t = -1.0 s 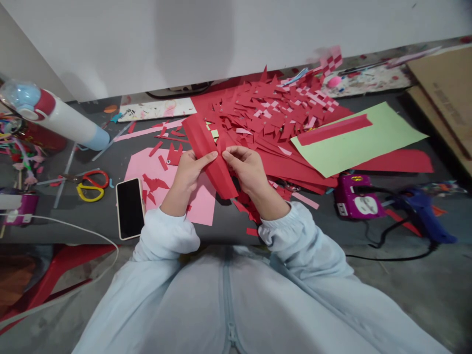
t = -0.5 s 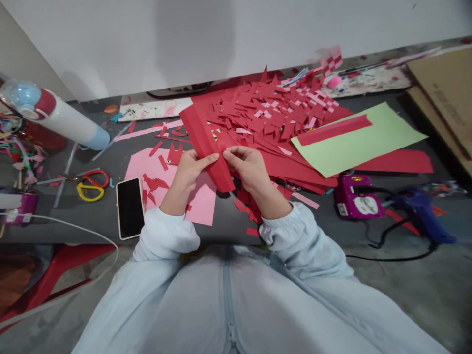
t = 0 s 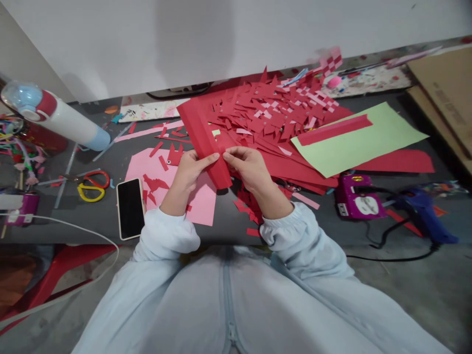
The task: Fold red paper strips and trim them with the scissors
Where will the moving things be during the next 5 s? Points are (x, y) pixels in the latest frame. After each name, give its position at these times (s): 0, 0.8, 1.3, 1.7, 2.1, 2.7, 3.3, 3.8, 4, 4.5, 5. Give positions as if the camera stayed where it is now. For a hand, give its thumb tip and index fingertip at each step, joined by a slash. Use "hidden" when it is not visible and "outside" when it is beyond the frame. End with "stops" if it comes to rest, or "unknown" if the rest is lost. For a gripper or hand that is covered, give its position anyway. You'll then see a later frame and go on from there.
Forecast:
folded red paper strip: (204, 144) (203, 139) (201, 136) (201, 136) (199, 133) (197, 130) (195, 128) (193, 127) (194, 127) (199, 143) (191, 143)
left hand: (222, 153)/(218, 150) (224, 155)/(220, 151) (223, 154)/(219, 150) (222, 153)/(217, 151) (223, 155)/(219, 151) (222, 154)/(218, 151) (223, 156)/(218, 153) (221, 154)/(216, 153) (224, 156)/(218, 156) (222, 154)/(215, 156) (212, 146)/(205, 150)
right hand: (221, 155)/(224, 157) (222, 153)/(226, 156) (222, 154)/(225, 157) (222, 153)/(225, 155) (221, 154)/(225, 157) (220, 155)/(224, 158) (221, 156)/(224, 157) (221, 155)/(225, 156) (220, 156)/(224, 158) (222, 153)/(226, 155) (231, 167)/(233, 157)

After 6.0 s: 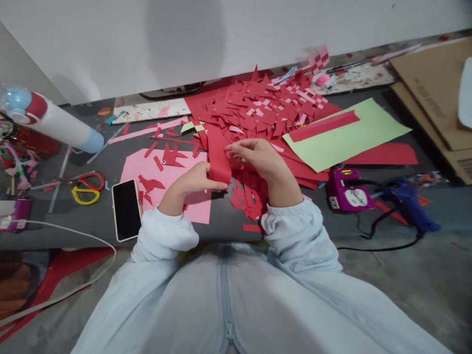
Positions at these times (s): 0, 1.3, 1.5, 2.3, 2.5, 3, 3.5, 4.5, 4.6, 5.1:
folded red paper strip: (218, 157) (217, 171) (217, 170) (223, 177) (224, 178) (223, 179) (221, 180) (214, 182) (213, 180) (208, 174)
left hand: (229, 188)/(223, 189) (216, 154)/(214, 153) (218, 157)/(215, 153) (205, 150)/(207, 160) (207, 151)/(207, 161) (209, 149)/(205, 161) (203, 151)/(205, 157) (194, 149)/(194, 155) (193, 150)/(191, 154) (192, 167)/(188, 169)
right hand: (227, 145)/(227, 152) (221, 158)/(225, 158) (220, 158)/(222, 153) (218, 161)/(221, 160) (216, 160)/(220, 160) (216, 159)/(215, 156) (215, 161)/(207, 156) (207, 170)/(209, 170) (209, 170)/(211, 171) (217, 168)/(216, 168)

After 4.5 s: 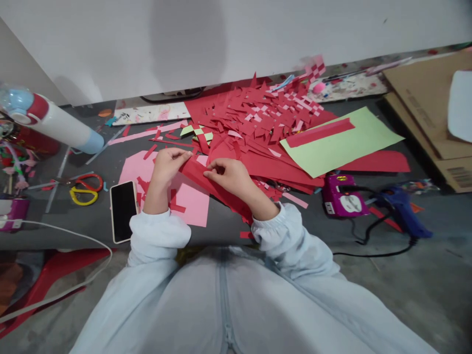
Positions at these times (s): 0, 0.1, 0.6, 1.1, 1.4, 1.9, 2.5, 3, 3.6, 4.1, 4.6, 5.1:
folded red paper strip: (212, 185) (211, 184) (206, 177) (206, 174) (204, 171) (197, 156) (204, 152) (204, 153) (204, 153) (204, 151) (202, 153) (206, 173)
left hand: (193, 153)/(192, 158) (192, 153)/(190, 157) (190, 170)/(187, 171) (186, 165)/(188, 163) (180, 159)/(183, 158) (161, 148)/(162, 143) (173, 154)/(170, 151) (174, 155)/(168, 154) (173, 155)/(169, 154) (168, 153)/(169, 148) (163, 149)/(165, 148) (170, 155)/(171, 156)
right hand: (205, 173)/(208, 173) (207, 173)/(210, 174) (215, 172)/(214, 172) (221, 171)/(215, 170) (222, 172)/(218, 170) (224, 158)/(228, 157) (232, 146)/(239, 145) (234, 146)/(239, 147) (233, 147)/(239, 148) (236, 146)/(236, 142) (238, 148)/(238, 145) (233, 149)/(228, 160)

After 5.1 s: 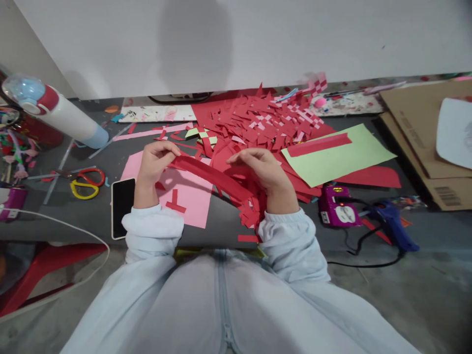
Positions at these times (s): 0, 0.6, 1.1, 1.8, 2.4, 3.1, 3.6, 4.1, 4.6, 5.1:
folded red paper strip: (210, 175) (218, 190) (219, 194) (220, 200) (218, 194) (208, 198) (217, 173) (216, 170) (214, 168) (211, 167)
left hand: (176, 154)/(178, 156) (186, 159)/(189, 161) (185, 159)/(190, 161) (188, 161)/(193, 163) (185, 160)/(192, 161) (191, 162)/(197, 163) (208, 156)/(205, 150) (213, 154)/(206, 161) (211, 152)/(206, 159) (216, 154)/(202, 164)
right hand: (239, 153)/(232, 164) (216, 180)/(218, 189) (216, 179)/(214, 188) (212, 179)/(214, 188) (213, 179)/(217, 189) (208, 188)/(211, 190) (215, 167)/(216, 172) (220, 164)/(219, 156) (219, 166)/(212, 160) (220, 167)/(211, 162)

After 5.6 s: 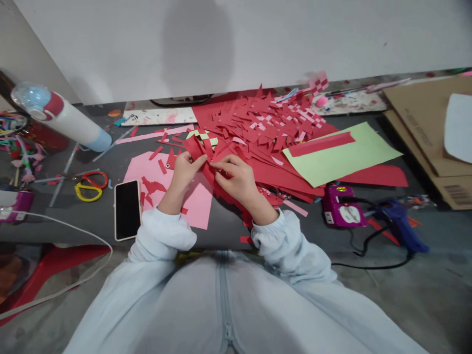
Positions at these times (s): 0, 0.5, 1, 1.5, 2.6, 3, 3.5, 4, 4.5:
folded red paper strip: (210, 171) (212, 170) (211, 175) (219, 169) (215, 149) (218, 154) (219, 156) (219, 159) (219, 163)
left hand: (209, 155)/(202, 161) (213, 156)/(208, 156) (218, 161)/(213, 161) (219, 161)/(212, 160) (214, 157)/(213, 154) (223, 165)/(219, 157) (223, 165)/(222, 161) (221, 160)/(209, 158) (217, 162)/(214, 161)
right hand: (216, 170)/(208, 167) (214, 164)/(212, 169) (214, 170)/(212, 174) (219, 162)/(218, 166) (221, 161)/(222, 154) (225, 161)/(222, 155) (225, 162)/(219, 159) (224, 161)/(222, 162) (223, 164)/(220, 165)

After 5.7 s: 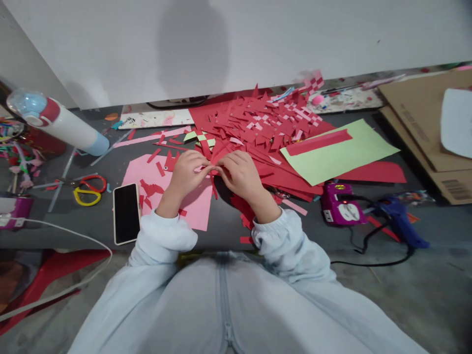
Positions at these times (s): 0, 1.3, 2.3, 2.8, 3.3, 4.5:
folded red paper strip: (215, 163) (218, 148) (230, 144) (227, 143) (230, 144) (224, 148)
left hand: (216, 167)/(211, 170) (201, 157)/(201, 157) (216, 166)/(213, 152) (214, 165)/(214, 155) (214, 164)/(217, 158) (213, 165)/(214, 153)
right hand: (215, 168)/(218, 168) (225, 155)/(227, 159) (224, 155)/(225, 163) (216, 163)/(221, 165) (221, 157)/(224, 161) (222, 155)/(226, 162)

